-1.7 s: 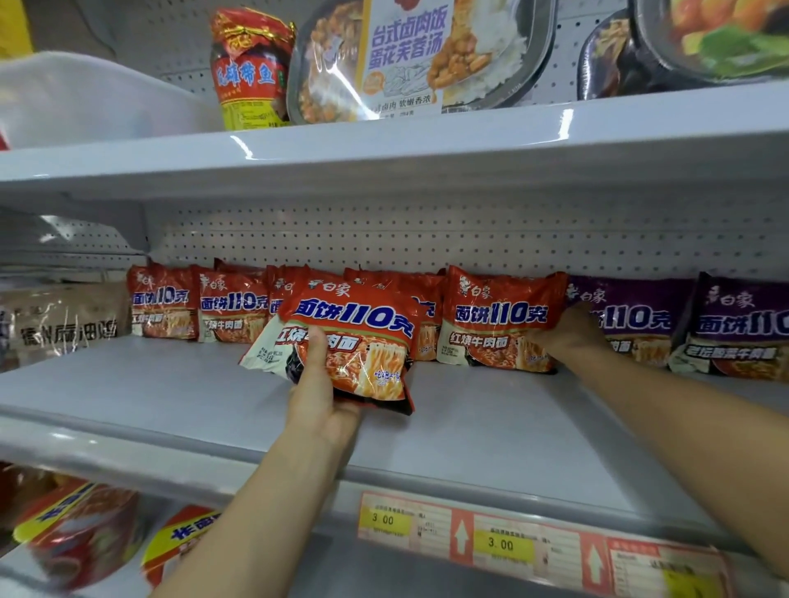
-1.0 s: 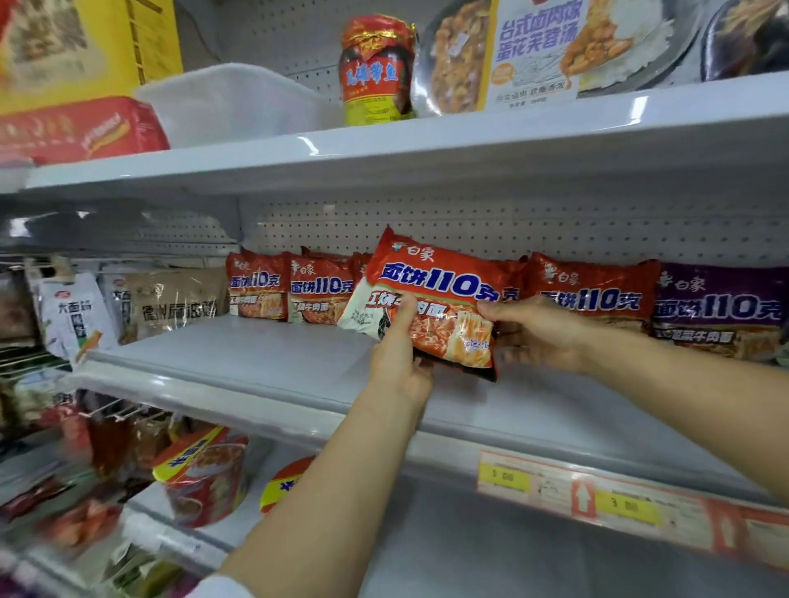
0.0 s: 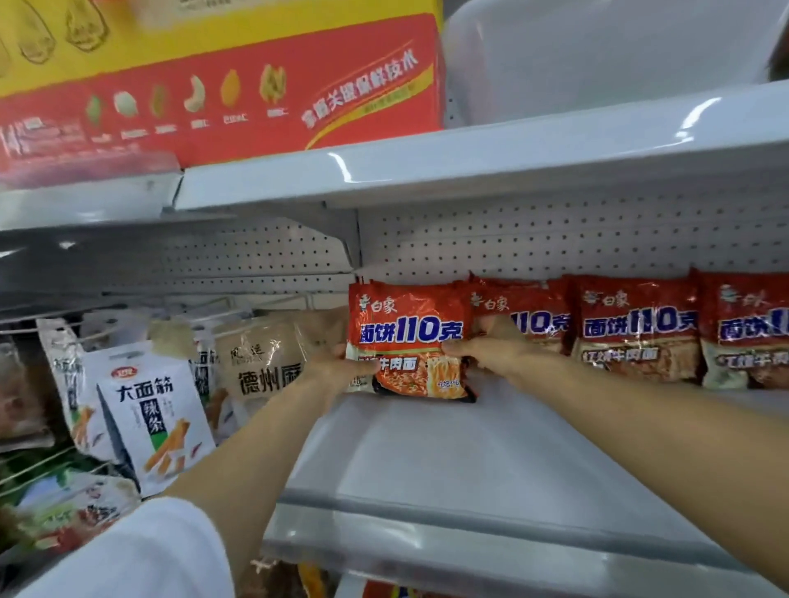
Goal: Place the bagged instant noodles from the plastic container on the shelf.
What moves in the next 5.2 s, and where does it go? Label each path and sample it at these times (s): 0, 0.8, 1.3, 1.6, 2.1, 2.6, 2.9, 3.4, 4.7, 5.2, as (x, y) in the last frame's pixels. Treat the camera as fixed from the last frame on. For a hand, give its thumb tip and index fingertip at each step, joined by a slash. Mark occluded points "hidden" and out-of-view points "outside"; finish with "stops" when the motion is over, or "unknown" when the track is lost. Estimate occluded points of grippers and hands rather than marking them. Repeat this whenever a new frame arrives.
left hand: (385, 370)/(372, 354) (376, 359)/(363, 348) (379, 350)/(352, 329) (380, 334)/(368, 329) (437, 370)/(435, 360) outside outside outside unknown
right hand: (441, 348)/(455, 340) (426, 342)/(438, 334) (421, 338)/(449, 320) (453, 331)/(456, 316) (556, 376)/(550, 381) outside outside outside outside outside

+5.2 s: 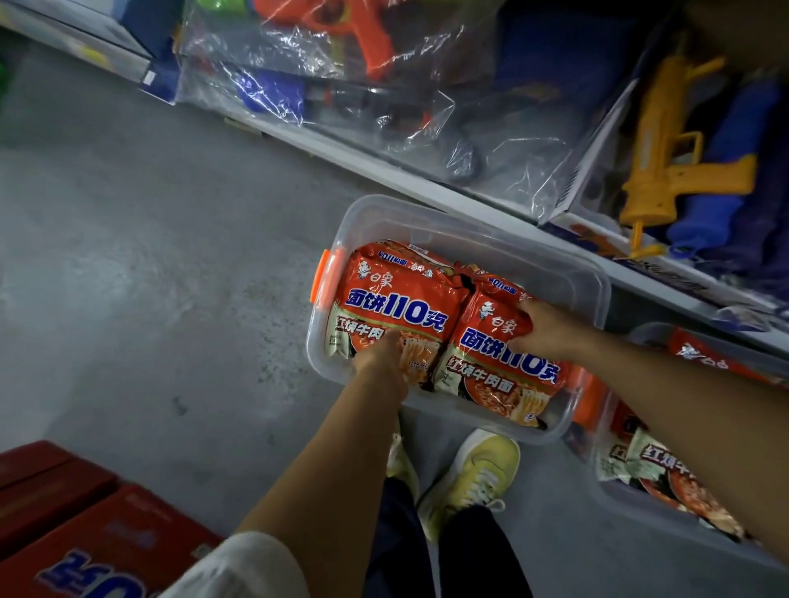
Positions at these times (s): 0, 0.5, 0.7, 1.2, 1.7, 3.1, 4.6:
red instant noodle packet: hidden (395, 303) (393, 305) (377, 292) hidden hidden hidden
red instant noodle packet: (505, 358) (503, 366) (507, 367) (554, 343) hidden hidden hidden
right hand: (501, 350)/(505, 308) (505, 355)/(506, 323) (506, 353)/(504, 325) (568, 321)/(556, 301) unknown

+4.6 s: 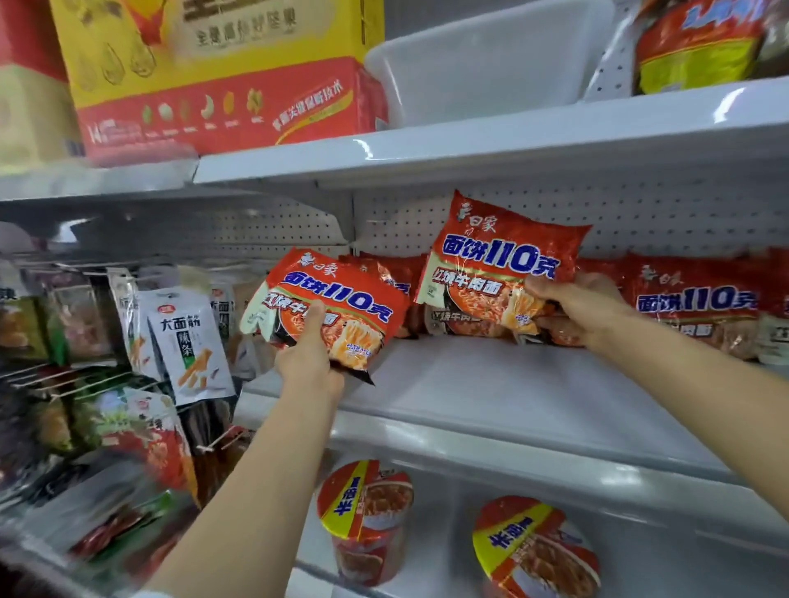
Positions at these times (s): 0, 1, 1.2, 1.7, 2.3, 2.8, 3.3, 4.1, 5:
red instant noodle packet: (327, 311) (333, 297) (347, 296) (414, 283) (574, 293) (574, 302) (577, 302) (734, 355) hidden
red instant noodle packet: (499, 271) (464, 299) (464, 298) (468, 292) (468, 292) (468, 292) (468, 292) (468, 292) hidden
left hand: (332, 301)/(317, 318) (338, 292)/(332, 298) (351, 292)/(348, 298) (418, 280)/(414, 284) (523, 313)/(518, 306) (528, 310)/(518, 305) (524, 315)/(510, 307) (673, 441)/(674, 442) outside
right hand: (523, 284)/(534, 279) (472, 306)/(510, 294) (481, 304)/(534, 277) (448, 307)/(452, 319) (615, 309)/(625, 311) (609, 318)/(619, 312) (632, 325)/(631, 323) outside/(780, 446) outside

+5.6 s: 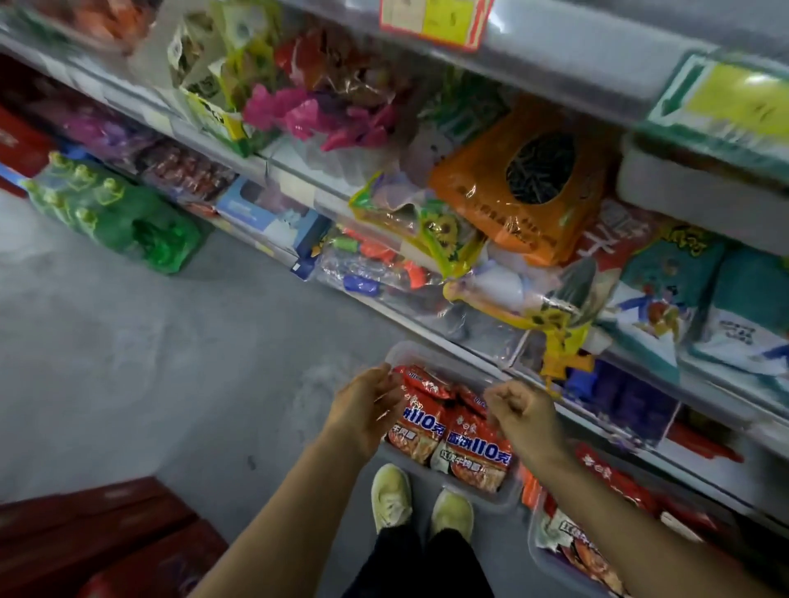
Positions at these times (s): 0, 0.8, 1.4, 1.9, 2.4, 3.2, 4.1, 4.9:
red instant noodle packet: (417, 423) (412, 421) (417, 424) (417, 429) (412, 397) (345, 343) hidden hidden
red instant noodle packet: (476, 450) (472, 451) (480, 457) (478, 460) (480, 438) (507, 442) hidden hidden
left hand: (387, 372)/(396, 371) (404, 426)/(393, 408) (421, 423)/(395, 408) (418, 432)/(404, 415) (421, 414)/(413, 392) (387, 390)/(378, 351) unknown
right hand: (489, 397)/(484, 406) (469, 428)/(474, 408) (476, 453)/(481, 439) (478, 460)/(480, 437) (477, 425)/(479, 415) (513, 397)/(510, 358) unknown

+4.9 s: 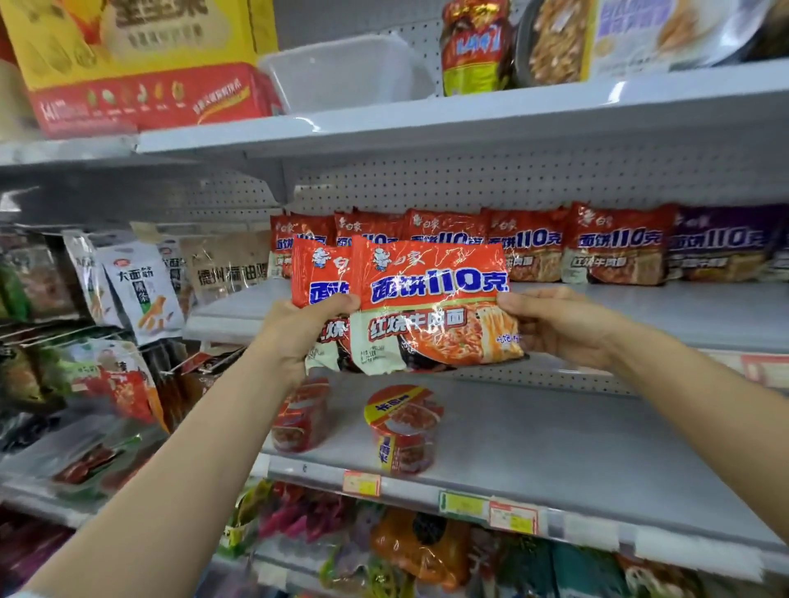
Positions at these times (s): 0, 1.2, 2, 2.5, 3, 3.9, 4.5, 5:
red instant noodle packet: (325, 302) (451, 249) (466, 250) (565, 243) (633, 241) (635, 244) (668, 253) hidden
red instant noodle packet: (434, 305) (535, 247) (524, 250) (524, 248) (524, 245) (524, 245) (524, 245) hidden
left hand: (364, 309)/(352, 301) (435, 248)/(421, 244) (457, 252)/(436, 251) (555, 240)/(532, 244) (562, 258)/(546, 243) (567, 268)/(550, 262) (495, 335)/(508, 330) (420, 563)/(430, 560)
right hand: (497, 303)/(487, 310) (561, 255)/(564, 250) (551, 241)/(576, 227) (598, 260)/(581, 260) (653, 262)/(652, 253) (655, 249)/(667, 250) (599, 319)/(601, 360) (521, 556)/outside

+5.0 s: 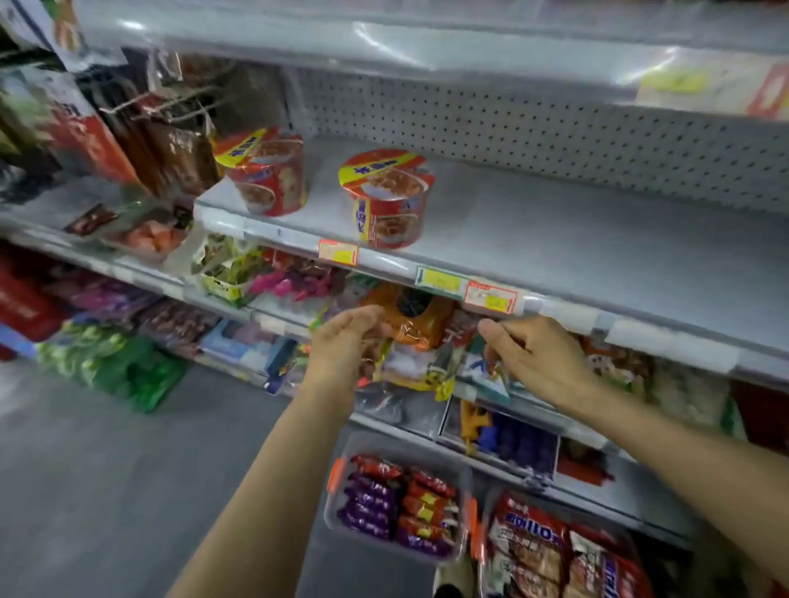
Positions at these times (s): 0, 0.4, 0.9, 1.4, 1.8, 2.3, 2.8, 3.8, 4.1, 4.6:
red instant noodle packet: (377, 467) (377, 467) (377, 467) (377, 467) (373, 464) (389, 464) (392, 511) (372, 504) (357, 486) (326, 463)
red instant noodle packet: (433, 482) (433, 482) (433, 482) (433, 482) (433, 482) (433, 482) (433, 482) (423, 467) (421, 454) (396, 455)
left hand: (375, 314)/(386, 312) (359, 430)/(367, 428) (379, 494)/(384, 489) (373, 501)/(374, 497) (366, 498)/(365, 495) (373, 476)/(358, 476) (388, 508)/(382, 510) (372, 505)/(366, 504) (361, 487)/(351, 483) (336, 467)/(324, 463)
right hand: (482, 317)/(495, 359) (431, 427)/(444, 452) (439, 492)/(442, 500) (399, 477)/(401, 458) (391, 472)/(393, 465) (407, 443)/(407, 445) (407, 481)/(408, 488) (434, 470)/(435, 458) (435, 453)/(433, 447) (410, 439)/(409, 441)

